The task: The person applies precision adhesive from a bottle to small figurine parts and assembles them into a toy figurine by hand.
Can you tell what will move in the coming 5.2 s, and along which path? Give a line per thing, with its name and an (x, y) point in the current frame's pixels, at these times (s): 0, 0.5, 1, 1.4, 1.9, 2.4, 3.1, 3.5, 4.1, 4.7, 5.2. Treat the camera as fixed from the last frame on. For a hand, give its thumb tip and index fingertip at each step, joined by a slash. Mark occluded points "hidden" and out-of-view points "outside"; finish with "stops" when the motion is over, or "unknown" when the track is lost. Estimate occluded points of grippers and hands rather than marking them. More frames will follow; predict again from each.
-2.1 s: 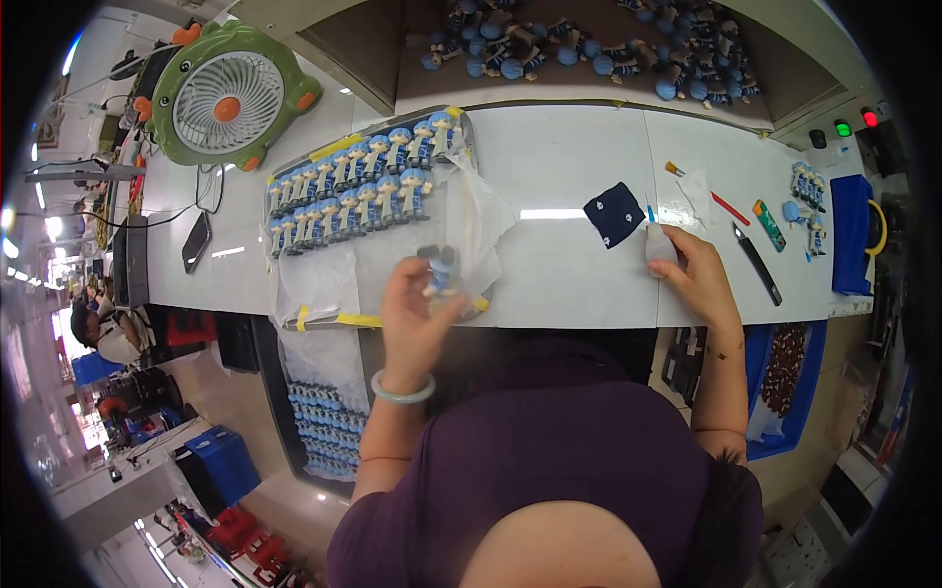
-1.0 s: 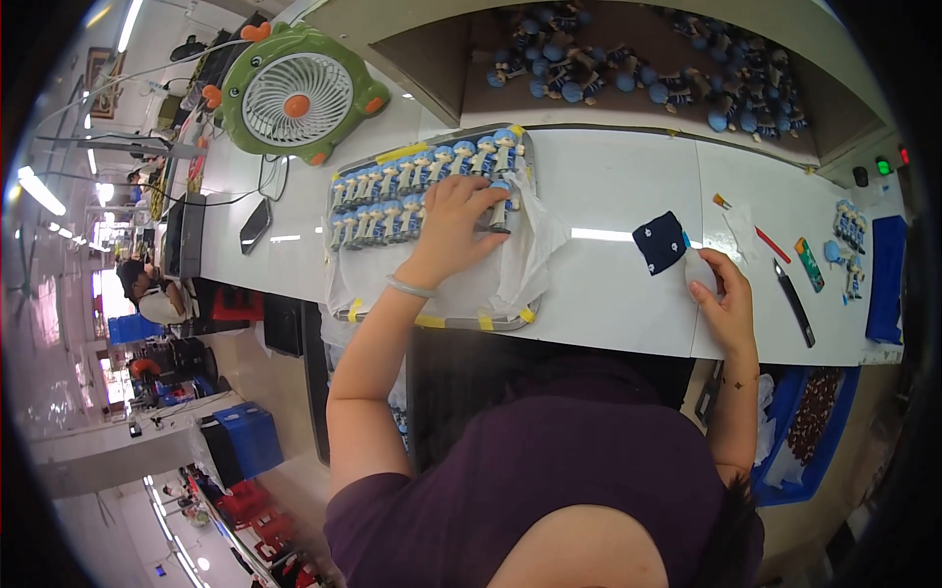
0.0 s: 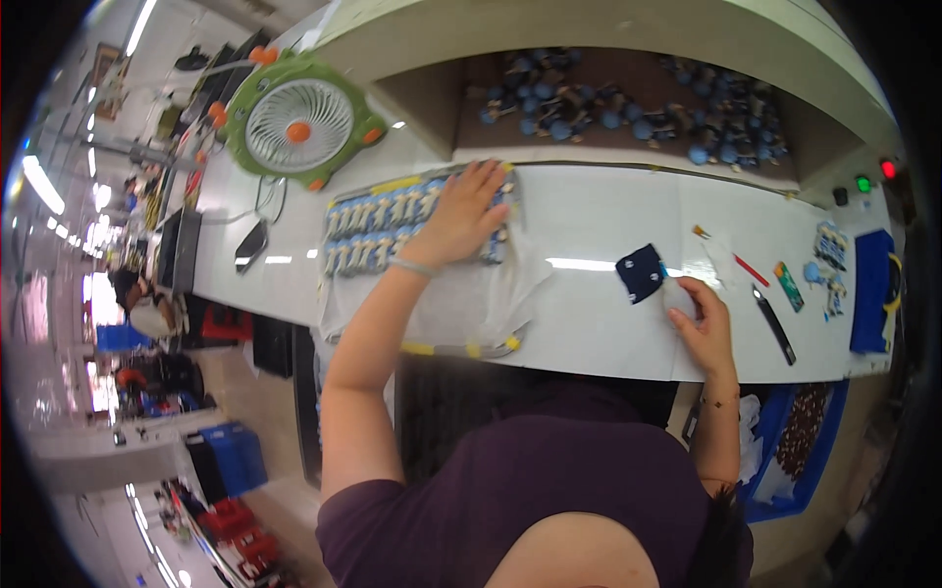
blue-haired toy figurine: hidden hidden hidden (586, 321) (602, 367) (597, 375) (589, 385) (587, 391) (583, 391) (577, 393) (571, 397)
clear glue bottle with blue tip: (677, 298) (688, 299) (688, 301) (687, 294) (687, 294) (687, 294) (687, 294) (687, 294) (687, 294) (690, 302) (662, 349)
left hand: (502, 209)/(500, 169) (581, 56)/(581, 39) (587, 54)/(586, 44) (578, 292)/(577, 282) (571, 330)/(578, 343) (570, 343)/(570, 350) (569, 350)/(597, 370) (570, 370)/(592, 373) (564, 351)/(586, 367) (558, 358)/(574, 369) (553, 366)/(565, 367)
right hand: (672, 315)/(680, 285) (676, 313)/(685, 288) (673, 319)/(696, 280) (628, 373)/(651, 351) (601, 409)/(623, 366) (594, 427)/(617, 381) (589, 423)/(601, 394) (590, 428)/(600, 401) (694, 312)/(732, 276) (673, 307)/(679, 290) (640, 362)/(642, 336)

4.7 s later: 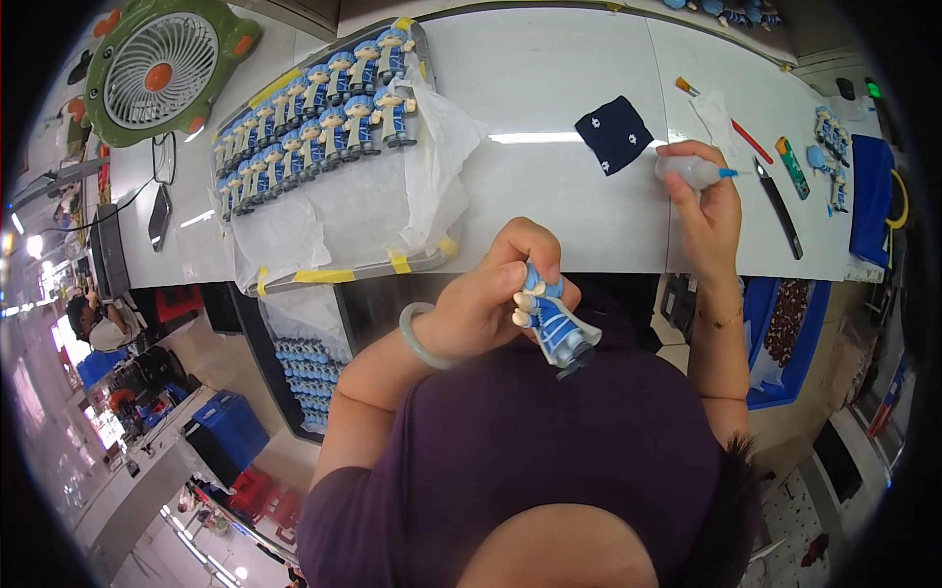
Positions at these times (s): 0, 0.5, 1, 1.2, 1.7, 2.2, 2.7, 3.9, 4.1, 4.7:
blue-haired toy figurine: (553, 320) (546, 328) (553, 338) (542, 350) (522, 337) (501, 328) (501, 332) (523, 323) (525, 325) (545, 309)
clear glue bottle with blue tip: (689, 172) (663, 236) (658, 240) (654, 256) (634, 275) (650, 282) (656, 295) (716, 162) stops
left hand: (515, 269)/(543, 280) (509, 285)/(529, 279) (515, 286)/(550, 291) (511, 287)/(557, 307) (478, 283)/(542, 310) (438, 247)/(525, 286) (437, 250)/(524, 292) (491, 280)/(535, 291) (497, 278)/(536, 288) (513, 268)/(555, 274)
right hand: (667, 177)/(672, 155) (633, 255)/(632, 219) (628, 261)/(636, 222) (625, 276)/(635, 234) (632, 282)/(633, 239) (668, 286)/(650, 257) (636, 302)/(633, 288) (701, 168)/(713, 146) (696, 161)/(708, 145) (725, 240)/(784, 210)

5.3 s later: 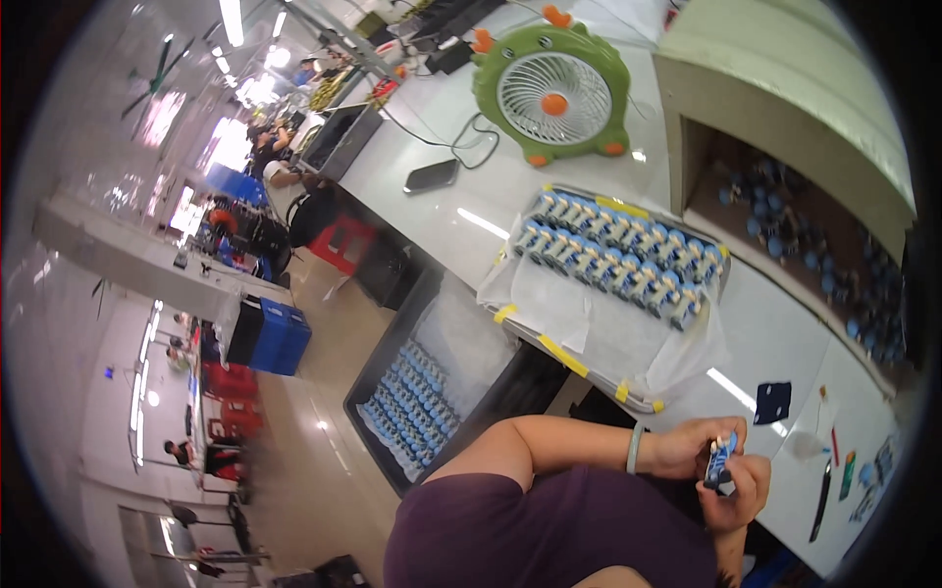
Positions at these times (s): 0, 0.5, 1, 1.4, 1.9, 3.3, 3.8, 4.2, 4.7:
blue-haired toy figurine: (720, 462) (696, 431) (708, 464) (702, 472) (710, 452) (714, 440) stops
clear glue bottle with blue tip: (802, 445) (802, 445) (802, 445) (802, 445) (802, 445) (769, 460) (767, 457) (769, 457) (805, 454)
left hand: (730, 430)/(733, 447) (696, 412)/(712, 416) (682, 482)/(714, 465) (669, 507)/(736, 470) (691, 504)/(743, 437) (703, 477)/(737, 414) (695, 479)/(734, 416) (695, 480)/(732, 417) (700, 489)/(725, 441)
right hand: (692, 489)/(725, 469) (700, 465)/(700, 456) (713, 486)/(714, 488) (714, 484)/(716, 489) (784, 460)/(815, 458) (781, 471)/(781, 445) (776, 467)/(778, 446) (780, 466)/(783, 445) (794, 456)/(812, 440)

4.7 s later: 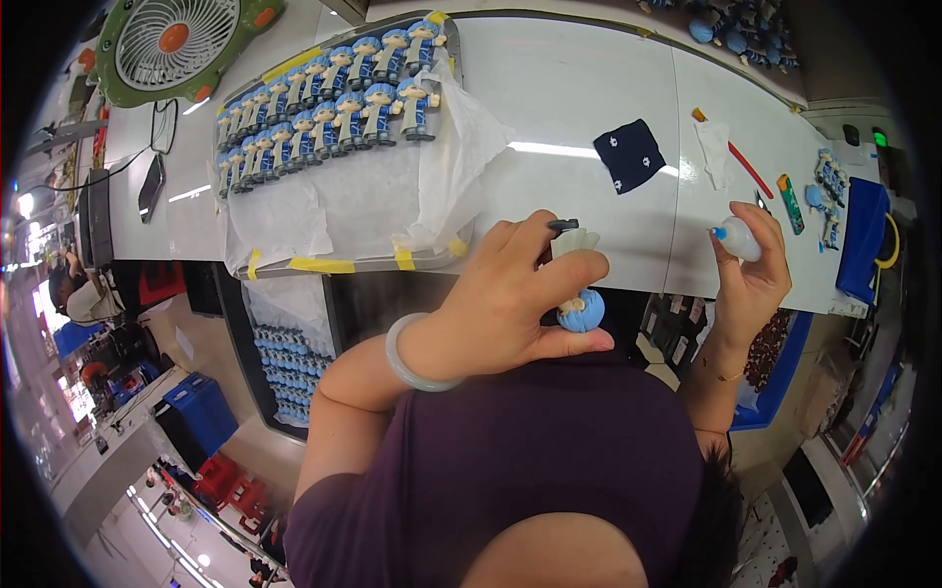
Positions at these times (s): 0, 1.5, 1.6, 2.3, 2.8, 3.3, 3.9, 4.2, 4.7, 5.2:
blue-haired toy figurine: (575, 279) (586, 274) (587, 283) (577, 306) (581, 302) (549, 248) (556, 250) (550, 258) (552, 268) (544, 270)
clear glue bottle with blue tip: (737, 238) (728, 210) (728, 210) (728, 210) (728, 210) (728, 210) (720, 215) (681, 277) (672, 278) (666, 278)
left hand: (599, 350)/(598, 271) (597, 317)/(604, 259) (590, 323)/(601, 248) (562, 334)/(582, 291) (570, 334)/(583, 282) (540, 284)/(524, 240) (565, 297)/(551, 193) (562, 287)/(561, 214) (574, 324)/(573, 250) (563, 302)/(562, 231)
right hand: (717, 236)/(735, 211) (586, 324)/(613, 274) (596, 324)/(618, 273) (598, 331)/(602, 276) (602, 338)/(609, 258) (755, 257)/(798, 248) (701, 225)/(712, 201) (660, 288)/(666, 251) (652, 284)/(661, 247) (667, 280)/(668, 247)

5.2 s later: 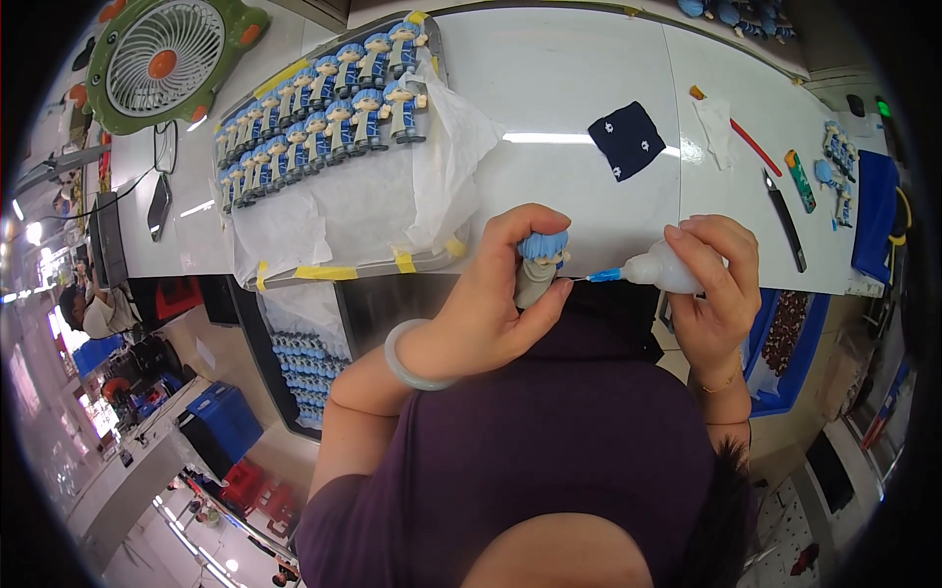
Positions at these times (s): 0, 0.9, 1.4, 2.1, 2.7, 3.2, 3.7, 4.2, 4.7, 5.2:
blue-haired toy figurine: (539, 266) (541, 268) (542, 266) (529, 262) (531, 260) (554, 275) (580, 297) (569, 330) (566, 320) (560, 345)
clear glue bottle with blue tip: (665, 268) (666, 280) (664, 277) (713, 264) (731, 195) stops
left hand: (561, 297)/(554, 225) (556, 293)/(553, 224) (556, 292)/(555, 227) (537, 276)/(533, 214) (533, 281)/(528, 217) (565, 301)/(575, 228) (551, 331)/(564, 282) (547, 350)/(562, 317) (518, 351)/(550, 259) (564, 326)/(583, 299)
right hand: (671, 268)/(667, 233) (677, 285)/(660, 261) (677, 284)/(656, 261) (691, 266)/(710, 230) (715, 197)/(724, 179) (735, 254)/(774, 243) (600, 316)/(598, 263) (586, 349)/(580, 301) (601, 294)/(562, 251) (583, 328)/(585, 277)

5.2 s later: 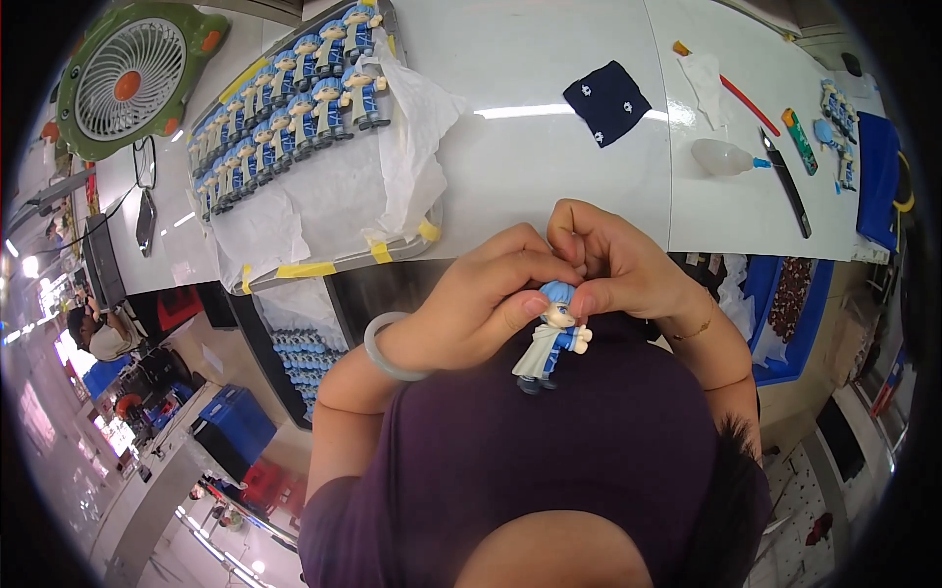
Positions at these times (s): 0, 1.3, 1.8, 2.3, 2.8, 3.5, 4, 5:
blue-haired toy figurine: (549, 335) (490, 297) (495, 318) (489, 315) (494, 311) (493, 309) (497, 312) (544, 237)
clear glue bottle with blue tip: (723, 157) (672, 185) (616, 252) (623, 258) (622, 262) (667, 225) (741, 181) (729, 194)
left hand: (550, 315)/(571, 283) (462, 259)/(513, 268) (467, 265)/(526, 284) (465, 257)/(523, 283) (463, 255)/(522, 276) (453, 253)/(517, 275) (461, 258)/(512, 248) (485, 247)/(506, 210)
right hand: (571, 318)/(573, 259) (650, 199)/(649, 161) (637, 239)/(609, 204) (632, 256)/(608, 223) (628, 256)/(606, 228) (678, 214)/(654, 185) (713, 184)/(731, 149) (718, 215)/(702, 171)

